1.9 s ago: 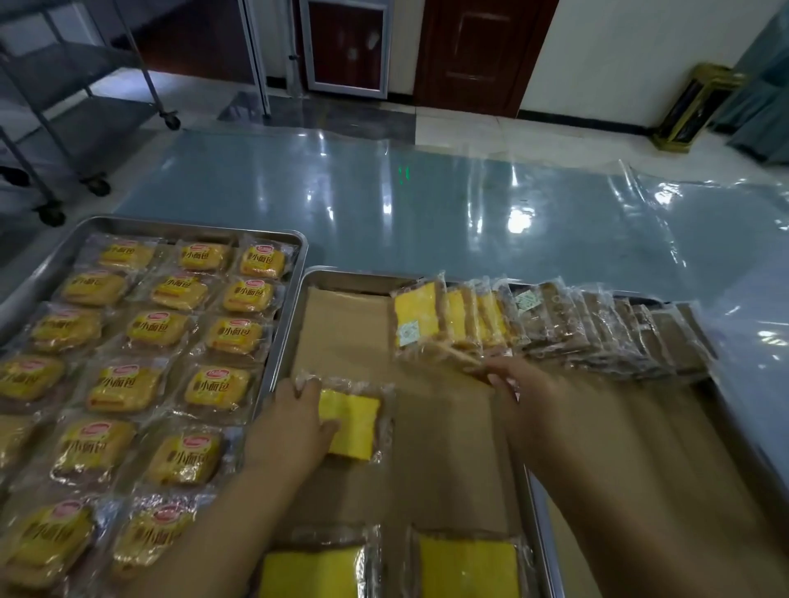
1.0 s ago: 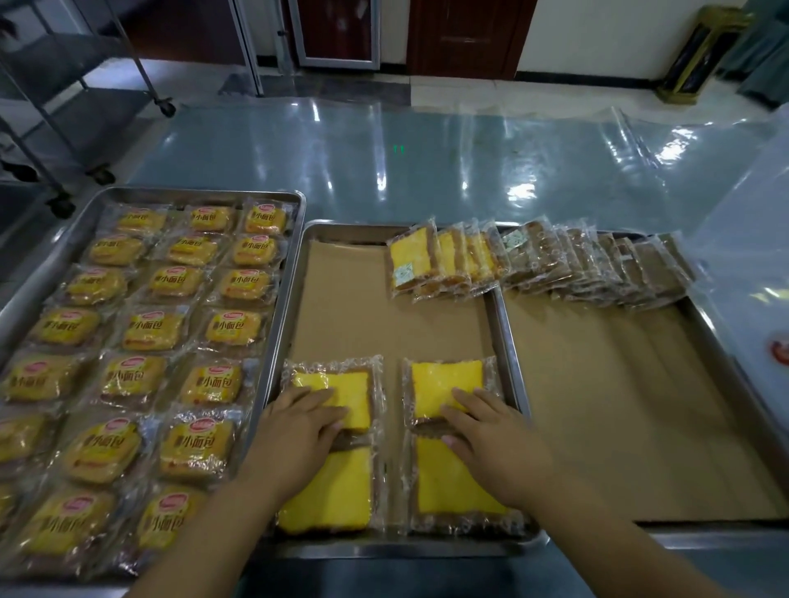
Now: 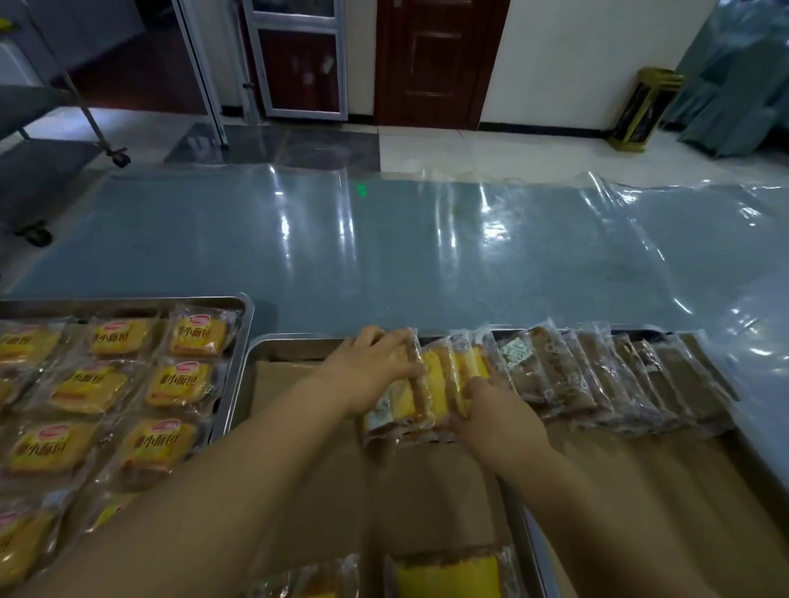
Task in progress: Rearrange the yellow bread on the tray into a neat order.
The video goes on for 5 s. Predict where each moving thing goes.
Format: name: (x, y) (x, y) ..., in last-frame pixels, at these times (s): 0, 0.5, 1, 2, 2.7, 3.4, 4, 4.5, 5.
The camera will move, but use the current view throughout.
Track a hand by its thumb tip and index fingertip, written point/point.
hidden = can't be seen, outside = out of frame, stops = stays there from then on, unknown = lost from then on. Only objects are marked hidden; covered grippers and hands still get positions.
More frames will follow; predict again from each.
wrapped yellow bread slice: (394, 392) (351, 424) (304, 479) (298, 504) (298, 504) (298, 504) (298, 504) (294, 493) (295, 482)
wrapped yellow bread slice: (435, 385) (425, 402) (415, 462) (436, 494) (436, 494) (436, 494) (436, 494) (435, 480) (433, 470)
wrapped yellow bread slice: (461, 372) (461, 372) (461, 372) (440, 395) (384, 382) (310, 400) (312, 380) stops
wrapped yellow bread slice: (481, 366) (481, 366) (481, 366) (481, 366) (455, 371) (419, 400) (428, 374) stops
left hand: (367, 376)/(427, 360) (348, 395)/(360, 384) (284, 549)/(297, 513) (400, 395)/(447, 363) (376, 361)/(376, 359) (334, 454)/(334, 410) (326, 428)/(327, 394) (326, 518)/(318, 471) (322, 539)/(314, 490)
right hand: (445, 411)/(462, 389) (457, 414)/(462, 395) (480, 467)/(458, 468) (508, 398)/(515, 386) (509, 380)/(491, 373) (404, 454)/(402, 420) (416, 428)/(409, 394) (422, 510)/(406, 476) (429, 538)/(418, 494)

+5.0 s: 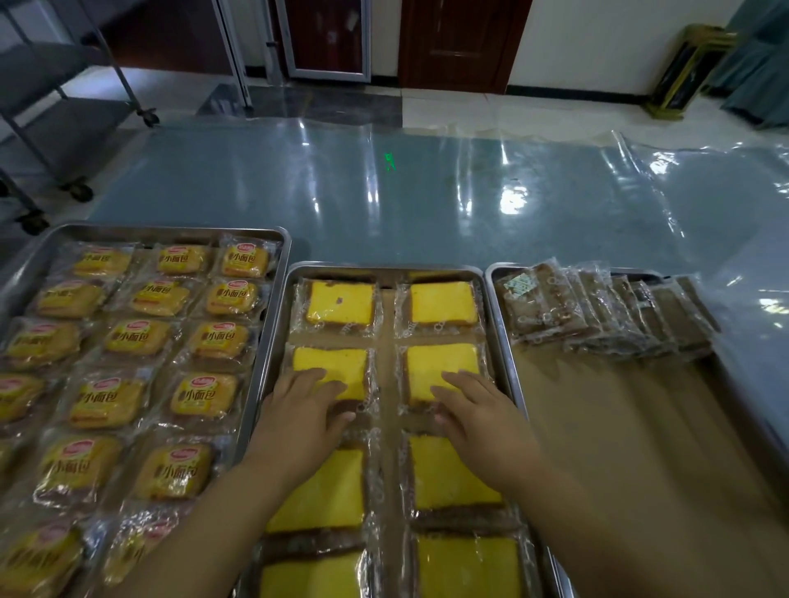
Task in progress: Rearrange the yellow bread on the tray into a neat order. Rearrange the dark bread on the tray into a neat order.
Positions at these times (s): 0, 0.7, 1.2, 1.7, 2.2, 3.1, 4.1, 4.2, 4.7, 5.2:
wrapped yellow bread slice: (313, 578) (313, 578) (322, 567) (317, 571) (283, 586) stops
wrapped yellow bread slice: (469, 568) (469, 568) (453, 549) (457, 573) (464, 584) stops
wrapped yellow bread slice: (320, 492) (325, 463) (316, 468) stops
wrapped yellow bread slice: (454, 471) (451, 453) stops
wrapped dark bread slice: (528, 301) (528, 301) (528, 301) (528, 301) (528, 301) (516, 302) (541, 470) (540, 474) (528, 472) (530, 522)
wrapped dark bread slice: (558, 298) (558, 298) (558, 298) (558, 298) (558, 298) (555, 308) (668, 441) (669, 474) (644, 488) (641, 522)
left hand: (352, 408)/(345, 377) (352, 489)/(344, 440) outside/(352, 551) outside/(365, 551) (509, 497)/(499, 473) (555, 333)/(546, 299) (591, 482)/(575, 436) (596, 501)/(580, 456) (651, 539)/(640, 497) (689, 595)/(664, 559)
right hand: (437, 414)/(429, 385) (445, 479)/(431, 442) outside/(456, 548) outside/(464, 551) (630, 485)/(623, 463) (594, 327)/(594, 334) outside outside/(776, 446) (744, 551)/(713, 501) (783, 579)/(751, 540)

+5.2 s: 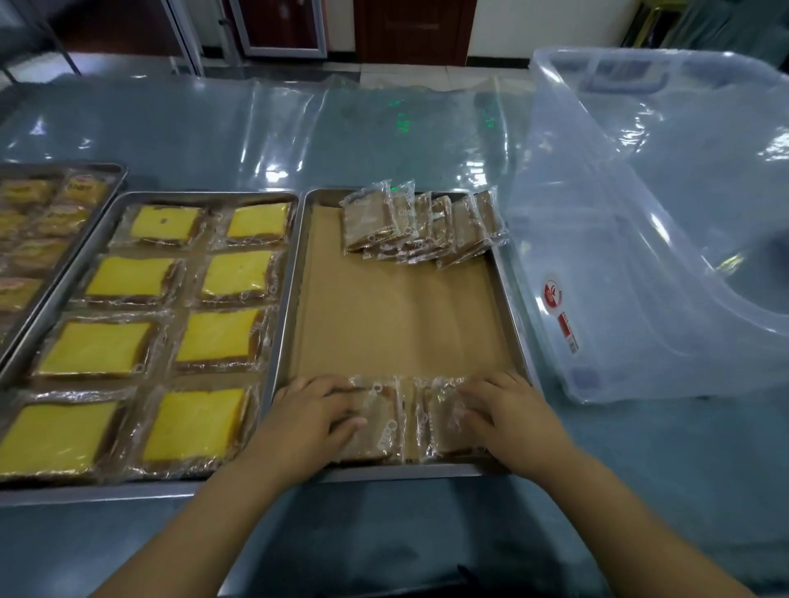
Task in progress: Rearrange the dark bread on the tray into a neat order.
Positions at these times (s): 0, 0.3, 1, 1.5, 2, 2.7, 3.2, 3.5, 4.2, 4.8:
wrapped dark bread slice: (361, 422) (353, 442) (353, 442) (353, 442) (353, 442) (353, 442) (353, 442) hidden hidden hidden
wrapped dark bread slice: (459, 418) (476, 436) (476, 436) (476, 436) (476, 436) (476, 436) (476, 436) hidden hidden hidden
wrapped dark bread slice: (367, 217) (367, 217) (368, 218) (361, 266) (354, 304) (351, 347) stops
wrapped dark bread slice: (398, 216) (398, 216) (403, 219) (422, 217) (456, 316) (454, 343) stops
wrapped dark bread slice: (422, 222) (422, 222) (422, 222) (422, 222) (422, 222) (422, 222) (422, 222) (407, 218) (371, 221) (361, 273)
wrapped dark bread slice: (440, 224) (440, 224) (440, 224) (440, 224) (440, 224) (440, 224) (440, 224) (439, 222) (432, 221) (377, 227)
left hand: (364, 416)/(367, 399) (364, 333)/(363, 327) (372, 249)/(373, 214) (380, 295)/(366, 267) (365, 304)/(359, 293) (362, 365)/(364, 350) (388, 279)/(387, 269) (399, 259)/(402, 228) (371, 227)/(379, 210) (340, 293)/(348, 279)
right hand: (457, 408)/(451, 385) (433, 310)/(434, 305) (412, 235)/(410, 230) (459, 225)/(446, 211) (483, 274)/(473, 268) (462, 351)/(442, 329) (446, 255)/(444, 253) (447, 234)/(453, 221) (452, 228)/(450, 219) (409, 237)/(392, 232)

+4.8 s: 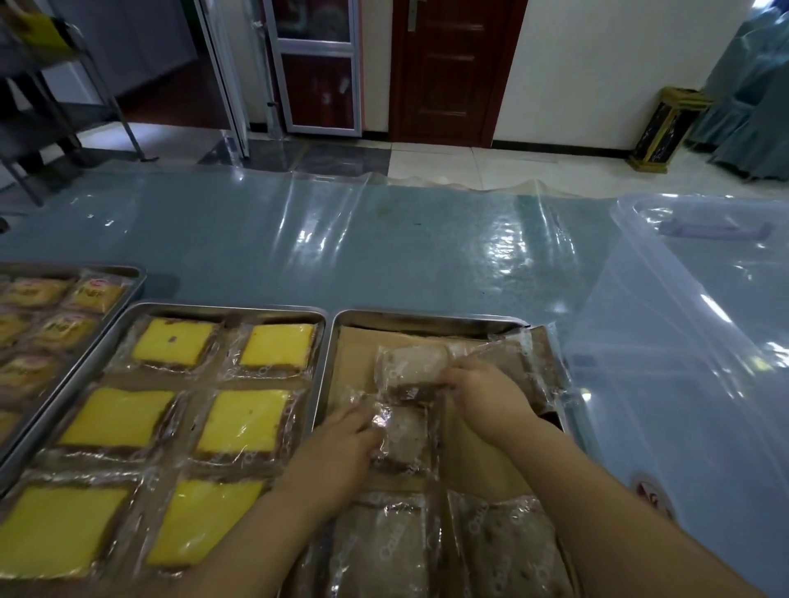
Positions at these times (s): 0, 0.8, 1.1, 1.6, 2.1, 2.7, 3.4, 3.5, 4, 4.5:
wrapped dark bread slice: (394, 434) (380, 440) (385, 439) (384, 440) (382, 442) (382, 442) (382, 442) (382, 442) (376, 428) (378, 433)
wrapped dark bread slice: (415, 370) (378, 347) stops
wrapped dark bread slice: (508, 367) (508, 367) (496, 379) (494, 454) (493, 452) (493, 452) (493, 452) (493, 452) (494, 433) (499, 440)
wrapped dark bread slice: (545, 361) (545, 361) (545, 361) (545, 361) (513, 363) (478, 371) (483, 356) stops
left hand: (367, 462)/(378, 443) (367, 450)/(369, 437) (414, 416)/(417, 399) (425, 432)/(428, 413) (418, 382)/(420, 361) (400, 376)/(399, 351) (403, 381)/(404, 357) (402, 393)/(406, 376) (407, 444)/(407, 420) (407, 509)/(409, 477)
right hand: (454, 389)/(433, 377) (428, 387)/(406, 358) (509, 396)/(511, 363) (522, 438)/(496, 420) (546, 368)/(549, 355) (476, 400)/(460, 369) (467, 391)/(464, 365) (476, 409)/(465, 387) (480, 444)/(472, 415) (505, 528)/(493, 496)

